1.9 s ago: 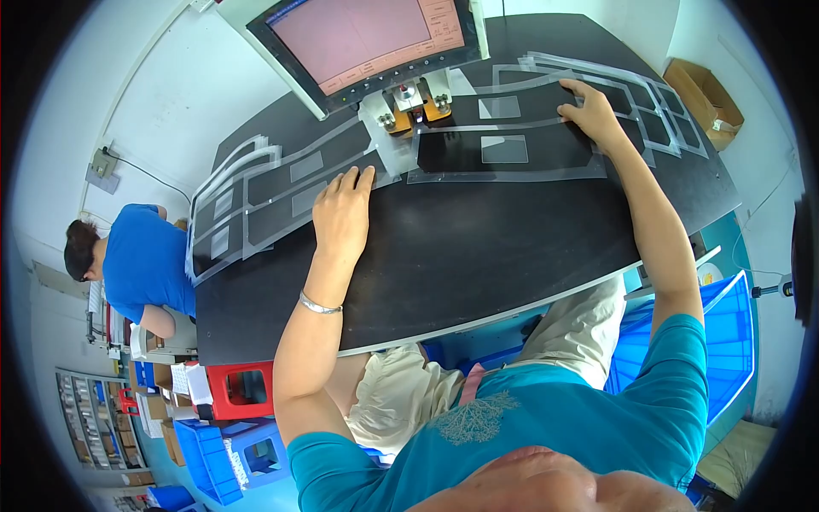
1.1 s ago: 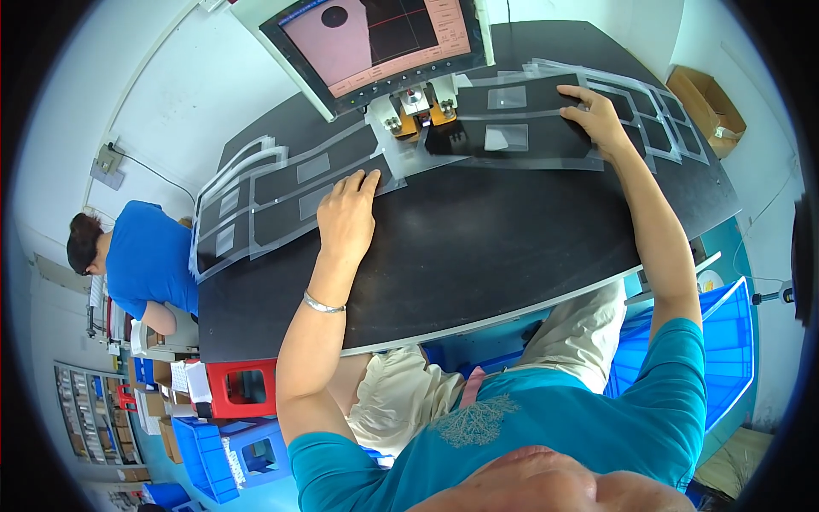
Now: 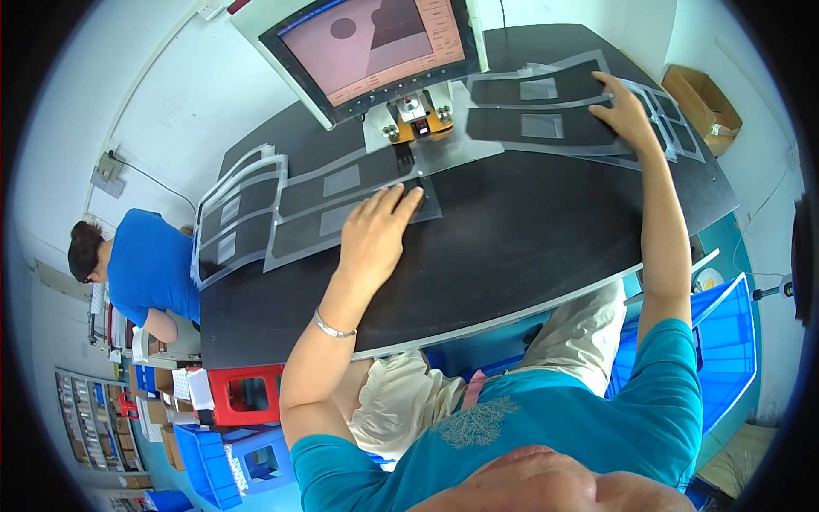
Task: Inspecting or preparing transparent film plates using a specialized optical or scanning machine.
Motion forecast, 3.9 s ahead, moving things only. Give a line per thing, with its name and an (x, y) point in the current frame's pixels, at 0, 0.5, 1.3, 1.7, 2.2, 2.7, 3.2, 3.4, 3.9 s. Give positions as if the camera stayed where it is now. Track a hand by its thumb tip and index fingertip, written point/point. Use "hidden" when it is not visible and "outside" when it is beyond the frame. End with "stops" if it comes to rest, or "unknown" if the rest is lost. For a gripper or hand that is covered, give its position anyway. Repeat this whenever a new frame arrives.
clear film sheet with two black panels: (541, 108) (558, 111) stops
clear film sheet with two black panels: (343, 200) (366, 191) (361, 179) (360, 177) (357, 163) (354, 147) (351, 150) (371, 165) (505, 157)
left hand: (396, 213)/(414, 190) (415, 213)/(440, 187) (426, 194)/(437, 170) (423, 190)/(433, 162) (401, 181)/(420, 167) (397, 163)/(406, 150) (399, 160)/(406, 156) (426, 180)/(440, 163) (362, 230)/(345, 189)
right hand: (594, 106)/(594, 69) (543, 124)/(543, 95) (557, 135)/(557, 114) (558, 133)/(557, 114) (557, 135)/(555, 115) (558, 127)/(555, 109) (524, 137)/(515, 125) (510, 149)/(501, 144) (562, 126)/(553, 106)

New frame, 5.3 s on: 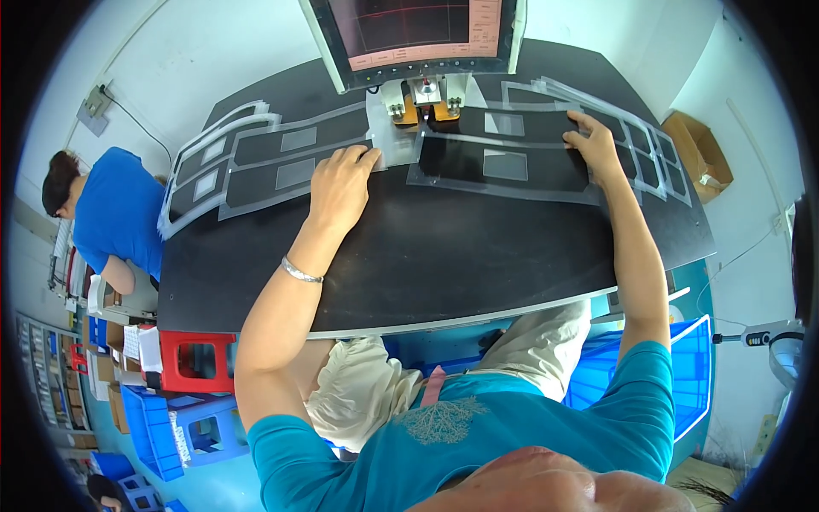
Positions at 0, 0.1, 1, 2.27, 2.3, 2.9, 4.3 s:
clear film sheet with two black panels: (504, 143) (504, 141) (504, 141) (509, 118) (509, 118) (571, 130) (577, 128)
clear film sheet with two black panels: (297, 157) (297, 155) (313, 163) (313, 161) (312, 162) (356, 170) (350, 150)
left hand: (357, 170)/(373, 151) (358, 170)/(375, 151) (375, 177)/(390, 156) (368, 178)/(388, 156) (368, 179)/(389, 157) (420, 203)/(437, 181) (427, 174)/(435, 149)
right hand: (566, 135)/(568, 112) (565, 133)/(567, 112) (563, 132)/(565, 114) (563, 121)/(565, 109) (563, 120)/(566, 109) (614, 137)/(625, 112) (549, 154)/(548, 130)

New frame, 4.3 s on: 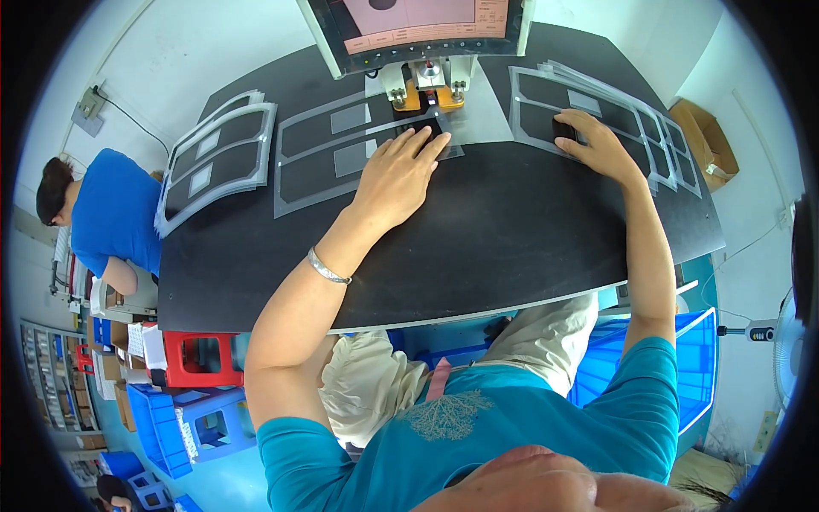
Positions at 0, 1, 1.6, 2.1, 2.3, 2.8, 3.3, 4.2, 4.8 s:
clear film sheet with two black panels: (352, 138) (347, 115) (434, 150) (508, 150) (508, 147) (506, 146) (510, 127) (518, 107) (519, 106)
clear film sheet with two black panels: (203, 160) (203, 160) (203, 160) (203, 160) (203, 160) (207, 168) (295, 142) (296, 147) (295, 149)
left hand: (433, 162)/(442, 136) (398, 133)/(414, 121) (483, 209)/(504, 196) (274, 185)/(260, 154) (259, 204)/(254, 171) (223, 171)/(227, 161) (365, 138)/(379, 124) (366, 155)/(379, 134) (368, 148)/(373, 123)
right hand: (560, 141)/(559, 116) (562, 133)/(560, 112) (525, 131)/(518, 121) (575, 128)/(567, 108) (574, 127)/(569, 108) (573, 126)/(567, 106) (578, 118)/(579, 97) (574, 116)/(575, 95) (571, 115)/(577, 98)

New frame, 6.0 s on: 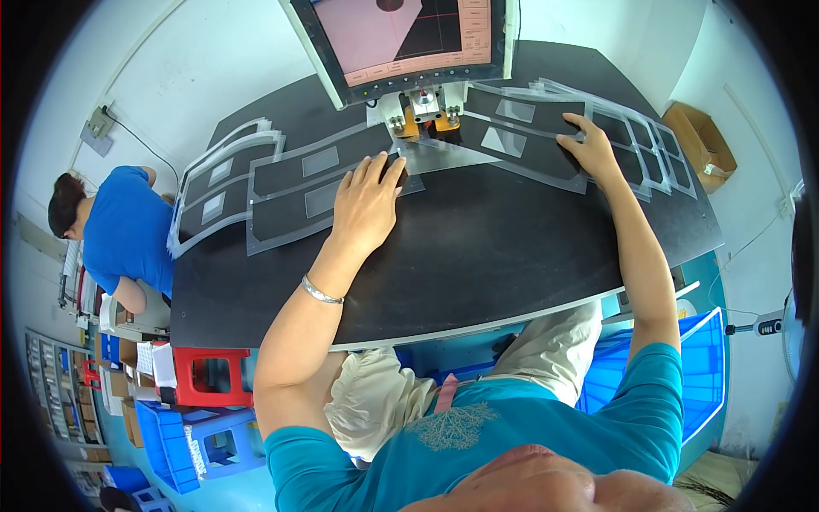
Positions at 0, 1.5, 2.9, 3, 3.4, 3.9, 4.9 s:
clear film sheet with two black panels: (511, 125) hidden (591, 131) stops
clear film sheet with two black panels: (321, 179) (365, 184) (356, 152) (349, 149) (350, 145) (348, 145) (506, 169)
left hand: (394, 185)/(398, 161) (447, 215)/(446, 185) (413, 173)/(424, 158) (407, 162)/(419, 147) (396, 162)/(416, 141) (401, 157)/(411, 143) (279, 209)/(261, 183)

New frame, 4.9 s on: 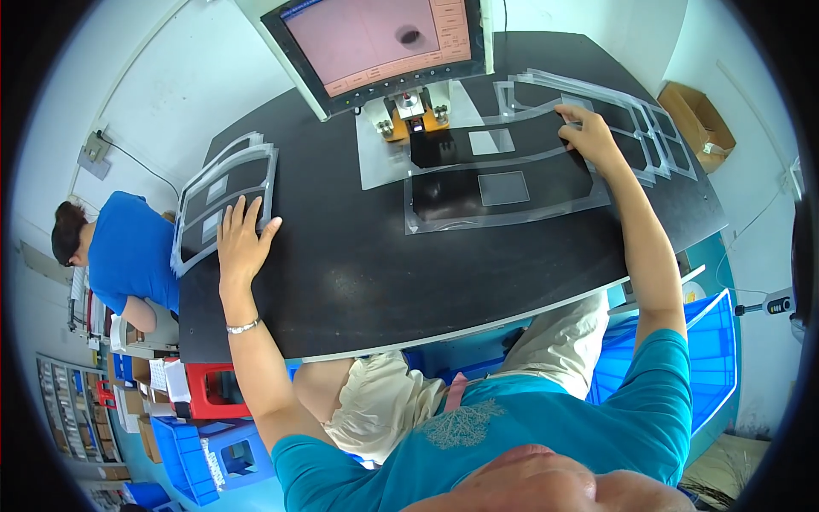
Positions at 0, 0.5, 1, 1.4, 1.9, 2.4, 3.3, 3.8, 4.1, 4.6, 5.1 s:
clear film sheet with two black panels: (498, 164) (498, 162) (497, 144) (496, 142) (504, 122) (501, 120) (561, 112) stops
clear film sheet with two black panels: (214, 206) (216, 209) (219, 205) (255, 193) (309, 190) (305, 193) (357, 192) (347, 177) (346, 173) (348, 166) (338, 152)
left hand: (275, 223)/(255, 198) (242, 241)/(247, 216) (224, 216)/(221, 211) (307, 178)/(317, 164) (370, 193)/(380, 171) (366, 192)/(377, 168) (405, 218)/(438, 193) (400, 191)/(426, 163) (402, 186)/(422, 159) (399, 190)/(414, 174) (395, 162)/(403, 147)
right hand: (562, 128)/(556, 107) (561, 131)/(556, 109) (561, 121)/(564, 98) (560, 117)/(564, 97) (567, 112)/(576, 90) (561, 111)/(571, 92) (581, 114)/(586, 89) (552, 142)/(552, 119) stops

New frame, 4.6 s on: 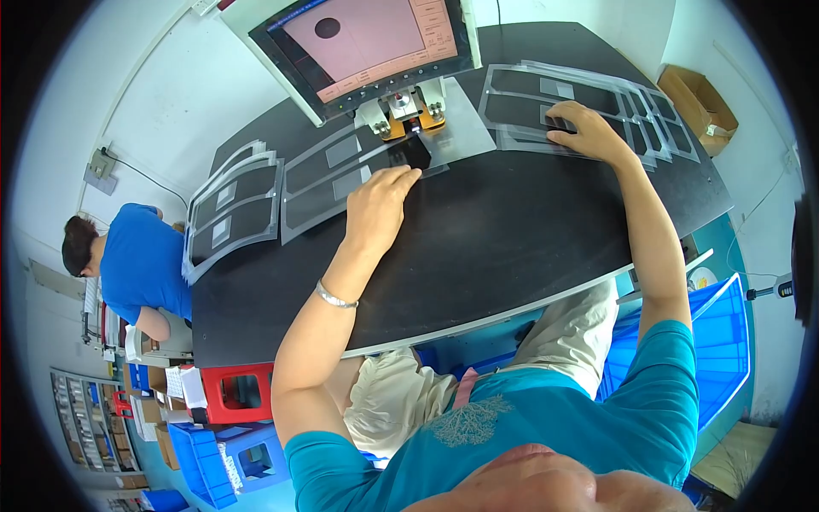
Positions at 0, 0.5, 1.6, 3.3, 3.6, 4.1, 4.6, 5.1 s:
clear film sheet with two black panels: (347, 168) (337, 155) (494, 160) (495, 134) (492, 132) (494, 110) (492, 108) (547, 107)
clear film sheet with two black panels: (224, 212) (224, 212) (224, 212) (307, 191) (305, 189) (306, 190) (304, 190) (344, 198)
left hand: (399, 189)/(414, 172) (394, 162)/(402, 146) (311, 221)/(294, 184) (360, 186)/(361, 175) (358, 189)/(363, 162) (360, 191)/(371, 167) (358, 193)/(369, 166) (403, 219)/(426, 193)
right hand: (553, 134)/(550, 112) (552, 134)/(549, 113) (560, 112)/(555, 93) (557, 107)/(559, 86) (552, 110)/(556, 87) (553, 99)/(564, 74) (551, 93)/(562, 78) (599, 107)/(603, 81)

